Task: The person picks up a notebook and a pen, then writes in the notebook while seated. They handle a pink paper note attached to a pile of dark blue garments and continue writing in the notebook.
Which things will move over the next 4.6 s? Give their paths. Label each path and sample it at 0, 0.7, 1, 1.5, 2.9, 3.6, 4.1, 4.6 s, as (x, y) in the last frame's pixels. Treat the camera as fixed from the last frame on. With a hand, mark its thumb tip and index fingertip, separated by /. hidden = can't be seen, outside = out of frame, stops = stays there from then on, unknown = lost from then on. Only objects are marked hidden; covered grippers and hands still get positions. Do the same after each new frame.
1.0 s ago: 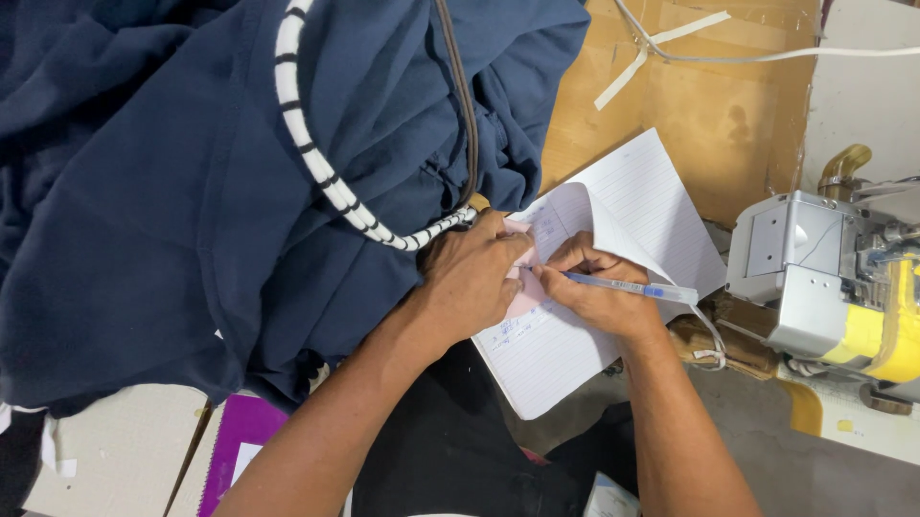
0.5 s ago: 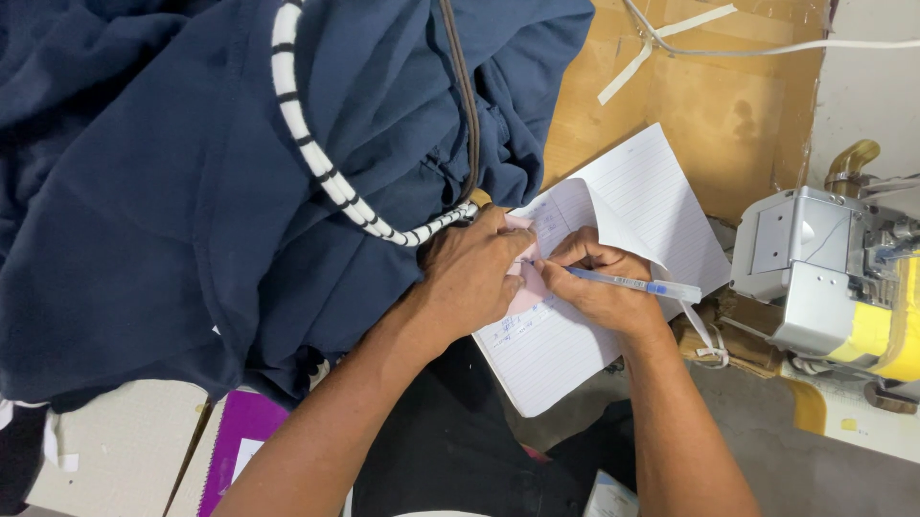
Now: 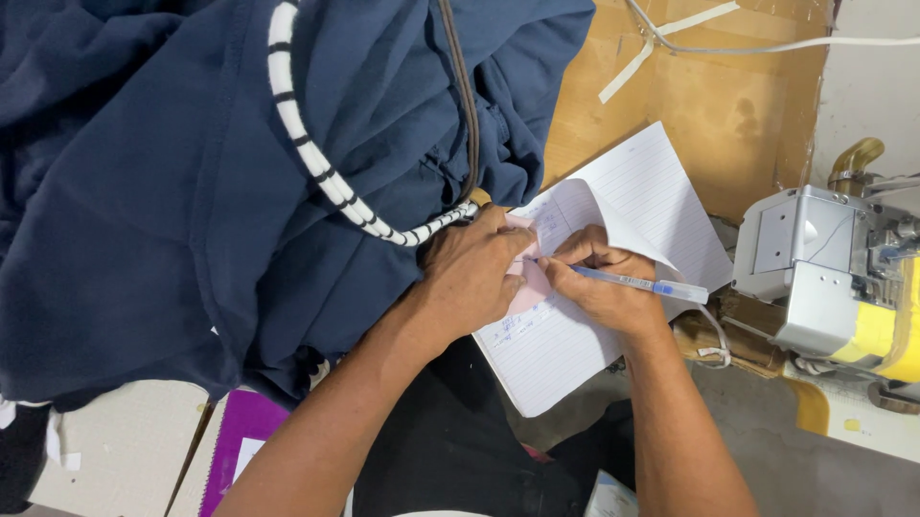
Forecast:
blue ballpoint pen: (627, 280) (627, 281) (628, 280) (625, 275) (642, 269) (655, 268) (683, 275) (692, 382)
open lined notebook: (601, 269) (601, 269) (601, 269) (601, 269) (601, 269) (601, 269) (579, 283) (572, 302)
pink paper note: (528, 271) (529, 273) (529, 271) (527, 268) (525, 263) (303, 171) outside outside
white cord with black stripes: (316, 162) (316, 162) (316, 162) (316, 162) (316, 162) (179, 3) outside outside
left hand: (521, 281)/(531, 239) (520, 282)/(532, 237) (521, 281)/(532, 237) (521, 279)/(534, 236) (521, 270)/(510, 201) outside (528, 408)/(516, 384) (502, 385)/(480, 413)
right hand: (546, 261)/(559, 260) (546, 260)/(561, 261) (547, 262)/(563, 260) (545, 253)/(559, 257) (559, 237)/(568, 238) (587, 227)/(590, 246) (628, 216)/(614, 226) (682, 317)/(663, 287)

